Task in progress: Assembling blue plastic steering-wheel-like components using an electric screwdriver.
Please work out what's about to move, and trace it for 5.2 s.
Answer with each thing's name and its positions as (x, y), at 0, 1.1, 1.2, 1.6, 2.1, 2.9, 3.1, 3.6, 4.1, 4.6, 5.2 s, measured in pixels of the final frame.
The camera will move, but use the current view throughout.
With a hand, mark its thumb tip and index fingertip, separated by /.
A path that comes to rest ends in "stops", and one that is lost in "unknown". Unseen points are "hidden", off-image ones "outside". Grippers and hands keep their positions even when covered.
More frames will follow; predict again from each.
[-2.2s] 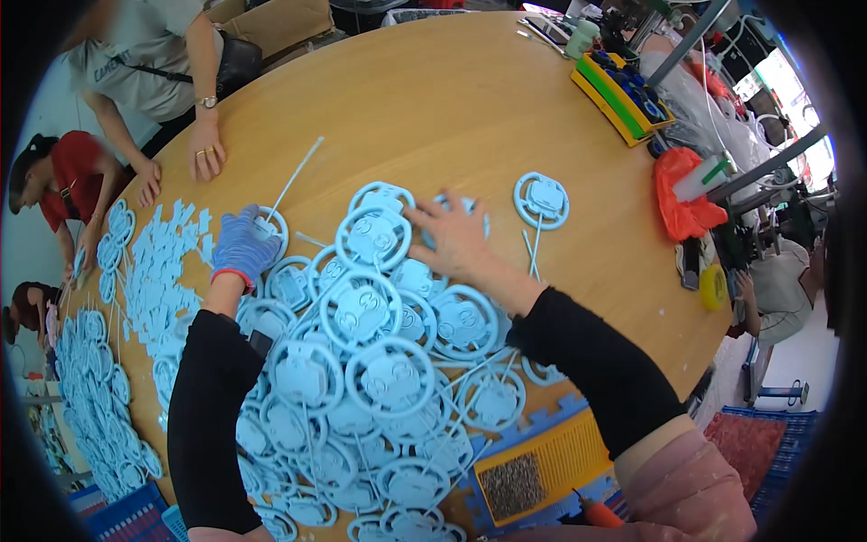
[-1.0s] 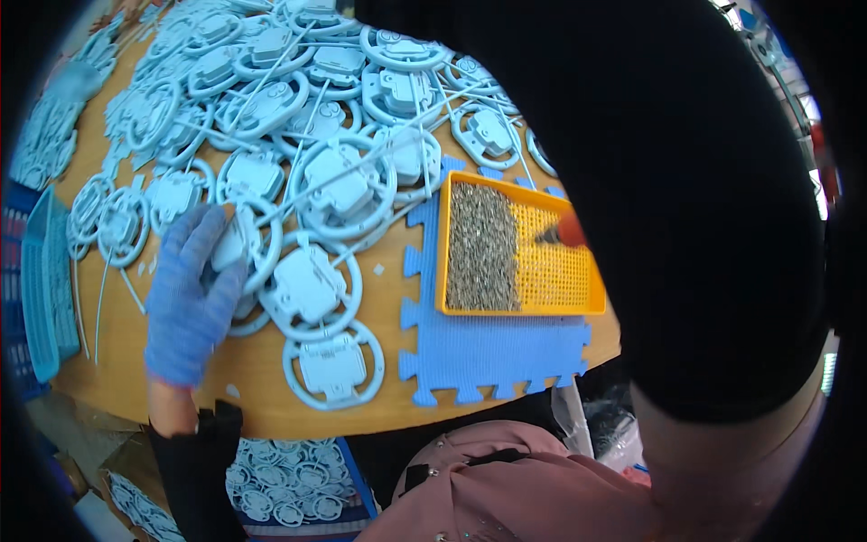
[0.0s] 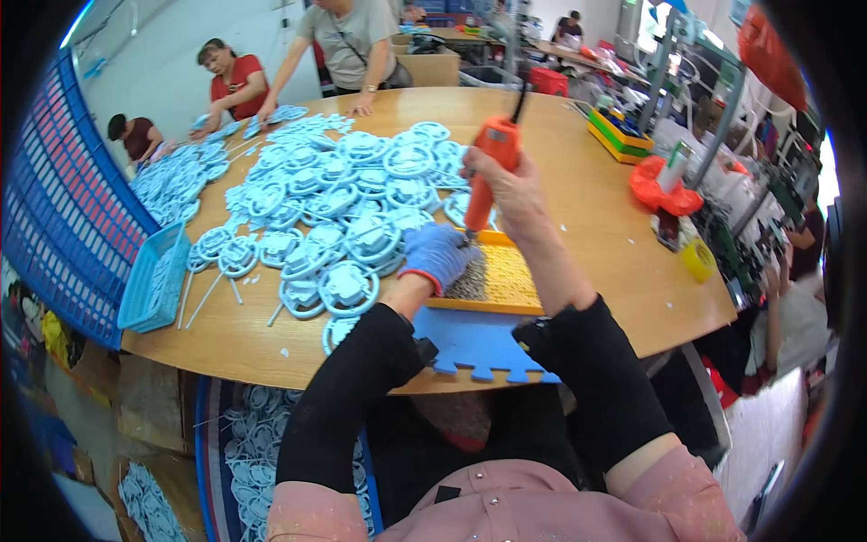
orange electric screwdriver: (492, 165) (595, 232) (596, 230) (602, 206) (602, 210) (578, 231) (551, 237) (531, 232) (621, 207) (596, 198) (627, 203)
blue plastic steering wheel with rod: (314, 252) (459, 352) (474, 348) (477, 335) (487, 332) (483, 333) (483, 334) (484, 334) (332, 427) hidden hidden
left hand: (475, 253)/(464, 249) (446, 376)/(460, 349) (461, 377)/(480, 349) (476, 382)/(458, 331) (471, 368)/(470, 333) (493, 358)/(466, 320) (493, 357)/(470, 318) (500, 349)/(475, 314) (342, 439)/(304, 399) (449, 340)/(428, 288) (421, 176)/(401, 150)
right hand: (474, 149)/(479, 144) (571, 252)/(570, 230) (570, 242)/(568, 226) (579, 200)/(572, 204) (578, 201)/(571, 209) (545, 241)/(517, 241) (506, 255)/(493, 258) (492, 259)/(483, 260) (602, 200)/(603, 200) (577, 191)/(577, 191) (613, 190)/(599, 189)

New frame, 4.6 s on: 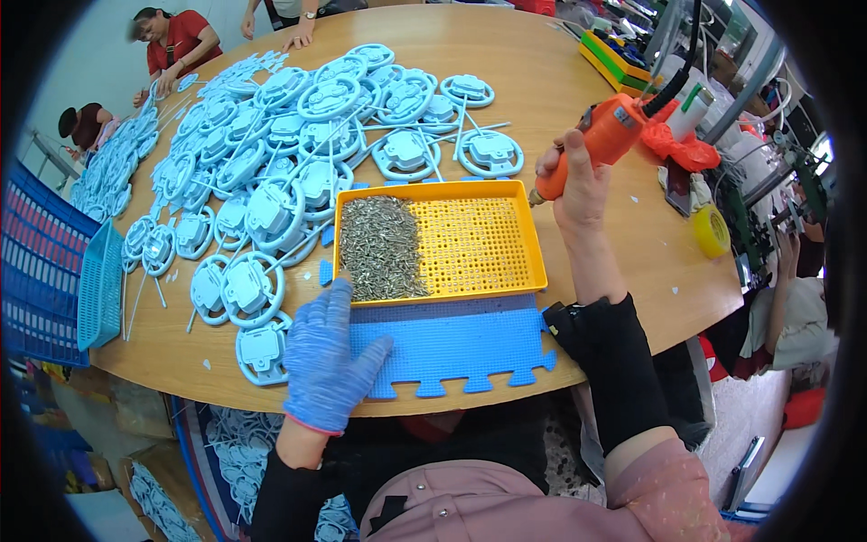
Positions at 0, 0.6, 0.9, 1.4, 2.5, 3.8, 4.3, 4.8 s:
orange electric screwdriver: (596, 142) (644, 147) (607, 147) (580, 144) (476, 289) (594, 182) (552, 149) (377, 340)
blue plastic steering wheel with rod: (329, 98) (335, 90) (333, 75) (348, 297) (399, 355) (242, 380) stops
blue plastic steering wheel with rod: (266, 348) (266, 348) (266, 348) (266, 348) (266, 348) (270, 343) (359, 350) (343, 351)
left hand: (378, 347)/(342, 284) (349, 112)/(324, 82) (342, 79)/(328, 72) (314, 303)/(312, 282) (437, 367)/(403, 320) (280, 379)/(257, 322) (377, 368)/(337, 309) (374, 372)/(330, 328)
right hand: (569, 135)/(569, 133) (635, 148)/(608, 139) (579, 155)/(557, 140) (570, 138)/(541, 139) (424, 356)/(413, 286) (578, 178)/(548, 175) (506, 178)/(514, 138) (350, 418)/(338, 314)

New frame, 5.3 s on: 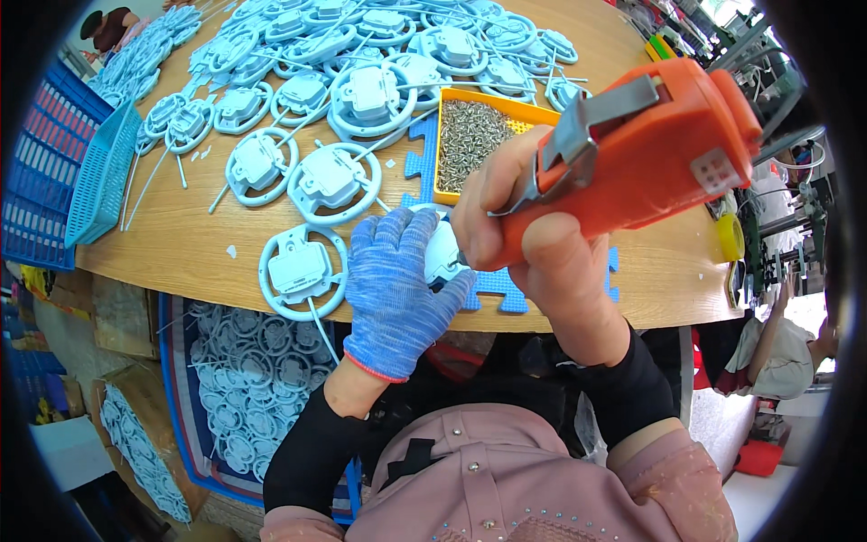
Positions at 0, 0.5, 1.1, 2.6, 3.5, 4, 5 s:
orange electric screwdriver: (616, 163) (705, 151) (693, 138) (548, 166) (713, 166) (701, 151) (672, 158)
blue plastic steering wheel with rod: (303, 271) (267, 289) hidden hidden hidden hidden hidden
blue plastic steering wheel with rod: (433, 249) (403, 282) hidden hidden hidden hidden hidden
blue plastic steering wheel with rod: (335, 182) (335, 182) (343, 188) (414, 255) hidden hidden hidden
blue plastic steering wheel with rod: (373, 96) (373, 96) (373, 96) (373, 96) (373, 96) (356, 89) (477, 267)
left hand: (460, 277)/(431, 219) (387, 319)/(356, 278) (311, 224)/(304, 162) (446, 274)/(407, 203) (231, 317)/(186, 254) (356, 95)/(328, 72) (487, 291)/(472, 231)
right hand: (556, 239)/(496, 178) (727, 178)/(631, 134) (687, 132)/(652, 123) (433, 289)/(414, 203) (725, 174)/(673, 141) (698, 148)/(662, 131) (686, 203)/(564, 155)

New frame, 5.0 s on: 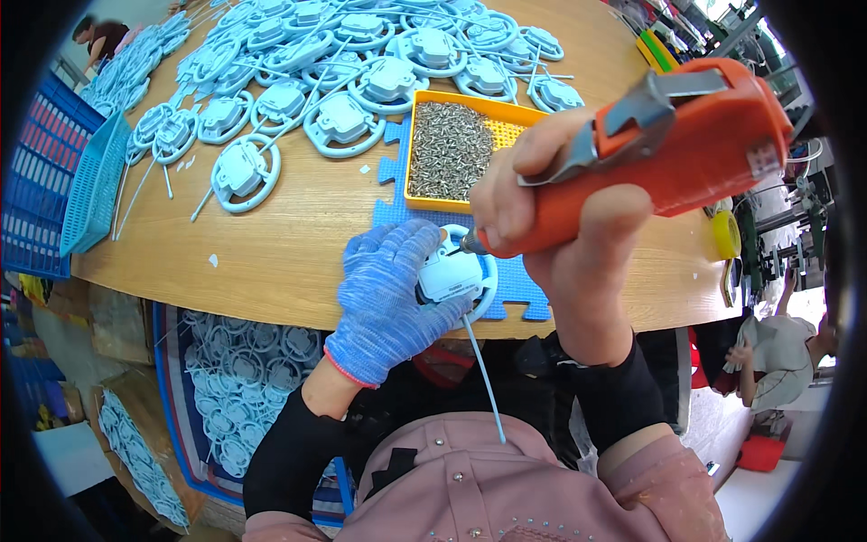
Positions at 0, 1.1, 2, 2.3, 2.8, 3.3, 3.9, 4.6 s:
orange electric screwdriver: (637, 156) (721, 154) (688, 143) (653, 181) (468, 193) (444, 189) (694, 152) (676, 141)
blue plastic steering wheel with rod: (245, 172) (245, 172) (355, 262) (399, 270) (395, 278) (396, 296) hidden hidden
blue plastic steering wheel with rod: (451, 275) (292, 368) hidden hidden hidden hidden hidden hidden
blue plastic steering wheel with rod: (344, 123) (344, 123) (344, 123) (344, 123) (344, 123) (344, 123) (345, 129) (373, 288)
left hand: (462, 299)/(444, 239) (314, 332)/(301, 300) (363, 268)/(322, 192) (428, 294)/(373, 216) (436, 291)/(375, 221) (430, 279)/(400, 228) (356, 167)/(341, 102) (374, 274)/(351, 200)
right hand: (647, 210)/(518, 160) (715, 153)/(663, 128) (683, 136)/(645, 126) (725, 218)/(573, 138) (369, 325)/(372, 219) (326, 322)/(341, 238) (705, 156)/(653, 127) (674, 139)/(630, 128)

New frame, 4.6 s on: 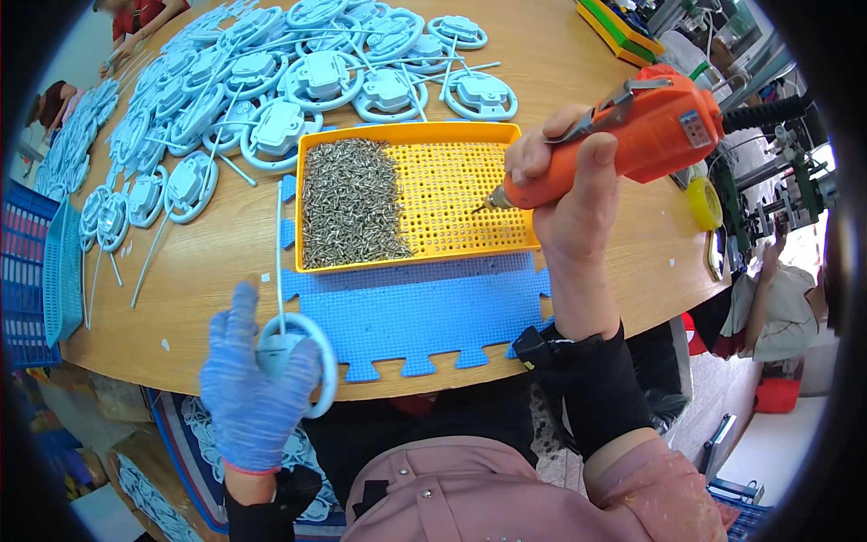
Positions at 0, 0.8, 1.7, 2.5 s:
orange electric screwdriver: (616, 140) (575, 342) (501, 361) (480, 418)
blue plastic steering wheel with rod: (291, 364) (377, 325) (375, 318) (379, 315)
left hand: (289, 350)/(247, 285) (382, 351)/(343, 281) (409, 358)/(381, 305) (406, 351)/(381, 304)
right hand: (610, 142)/(551, 128) (600, 461)/(453, 254) (455, 485)/(393, 303) (390, 518)/(377, 324)

